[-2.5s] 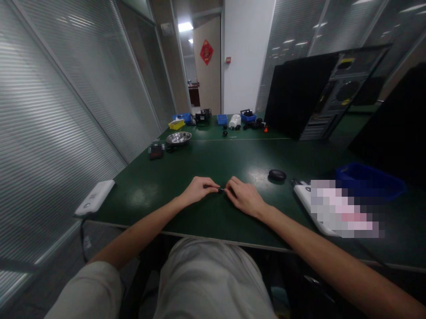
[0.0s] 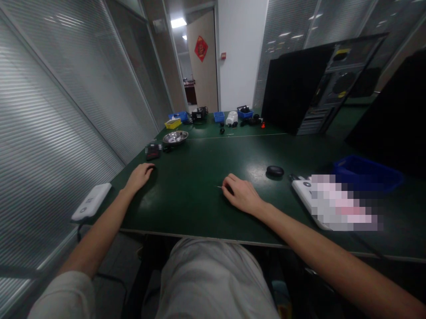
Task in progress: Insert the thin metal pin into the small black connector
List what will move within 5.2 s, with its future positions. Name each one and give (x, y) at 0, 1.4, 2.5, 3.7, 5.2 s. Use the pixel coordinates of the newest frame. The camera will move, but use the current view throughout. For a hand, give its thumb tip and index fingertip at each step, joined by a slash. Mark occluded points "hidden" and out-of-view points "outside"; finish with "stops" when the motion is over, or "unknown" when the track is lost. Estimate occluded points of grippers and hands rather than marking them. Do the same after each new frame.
small black connector: (152, 168) (130, 171) (134, 172) (139, 170) (216, 189)
left hand: (152, 170)/(155, 167) (131, 172)/(132, 169) (132, 174)/(136, 171) (145, 169)/(147, 169) (215, 192)/(218, 189)

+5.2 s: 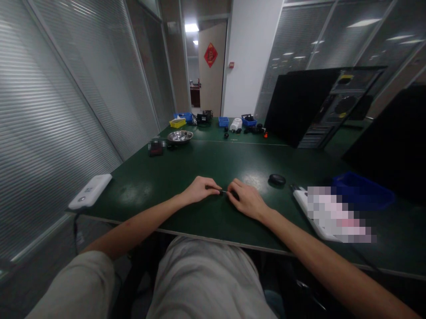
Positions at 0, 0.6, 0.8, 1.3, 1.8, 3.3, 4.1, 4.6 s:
thin metal pin: (225, 191) (223, 192) (223, 191) (222, 191) (225, 187) (227, 183) stops
small black connector: (221, 191) (221, 192) (220, 191) (217, 183) (215, 186) (132, 162) (133, 164) (155, 170)
left hand: (220, 194)/(223, 191) (220, 195)/(222, 191) (220, 195)/(222, 191) (219, 186)/(221, 183) (220, 190)/(223, 188) (133, 164)/(133, 161) (133, 165)/(132, 164) unknown
right hand: (229, 194)/(230, 194) (225, 194)/(226, 194) (225, 193)/(226, 193) (226, 193)/(227, 192) (229, 188)/(230, 189) stops

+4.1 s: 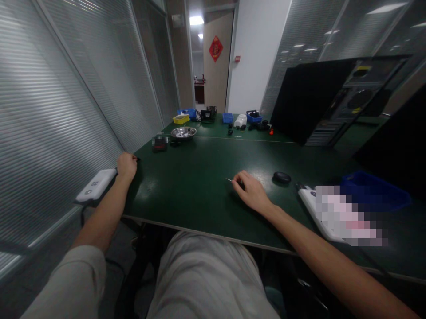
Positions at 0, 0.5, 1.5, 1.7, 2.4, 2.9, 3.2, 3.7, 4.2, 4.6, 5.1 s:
small black connector: (137, 159) (158, 166) (218, 183) (221, 185) (224, 186) (222, 186) (222, 185) (223, 186) (224, 186) (224, 185) (221, 185)
right hand: (234, 182)/(235, 184) (234, 183)/(235, 185) (233, 187)/(235, 188) (232, 188)/(234, 189) (229, 188)/(231, 188) (226, 187)/(227, 188) (233, 188)/(235, 189) (233, 188)/(235, 189) (230, 188)/(231, 189) stops

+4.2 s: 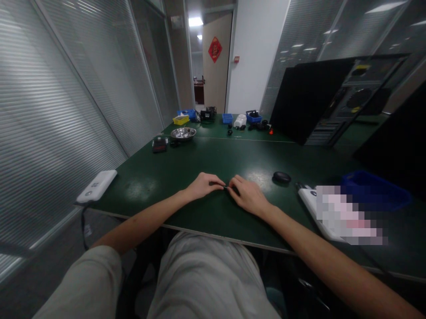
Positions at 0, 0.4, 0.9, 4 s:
right hand: (229, 189)/(231, 189) (228, 188)/(229, 188) (228, 188)/(230, 189) (205, 235)/(196, 232)

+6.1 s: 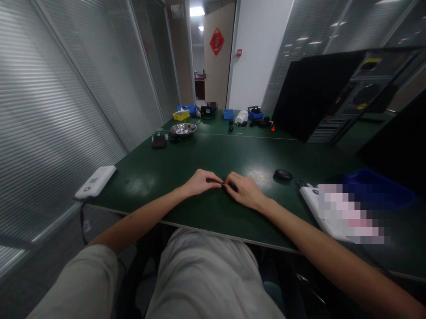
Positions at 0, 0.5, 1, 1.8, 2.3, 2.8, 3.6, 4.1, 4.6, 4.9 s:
small black connector: (222, 184) (222, 183) (215, 175) (215, 176) (139, 156) (140, 156) (141, 156) (220, 181) stops
left hand: (221, 187)/(224, 184) (221, 186)/(223, 182) (219, 178)/(220, 178) (215, 178)/(216, 175) (141, 157)/(141, 154) unknown

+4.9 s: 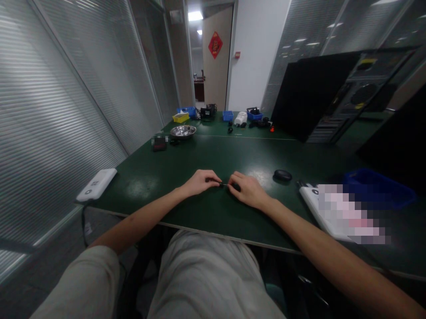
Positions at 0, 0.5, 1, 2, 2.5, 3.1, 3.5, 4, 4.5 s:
small black connector: (220, 183) (221, 183) (221, 184) (222, 182) (216, 181) (140, 158) stops
left hand: (220, 185)/(223, 183) (219, 186)/(222, 183) (220, 186)/(222, 184) (220, 188)/(227, 177) (215, 182)/(220, 179) (142, 159)/(143, 157) (141, 160)/(141, 155) stops

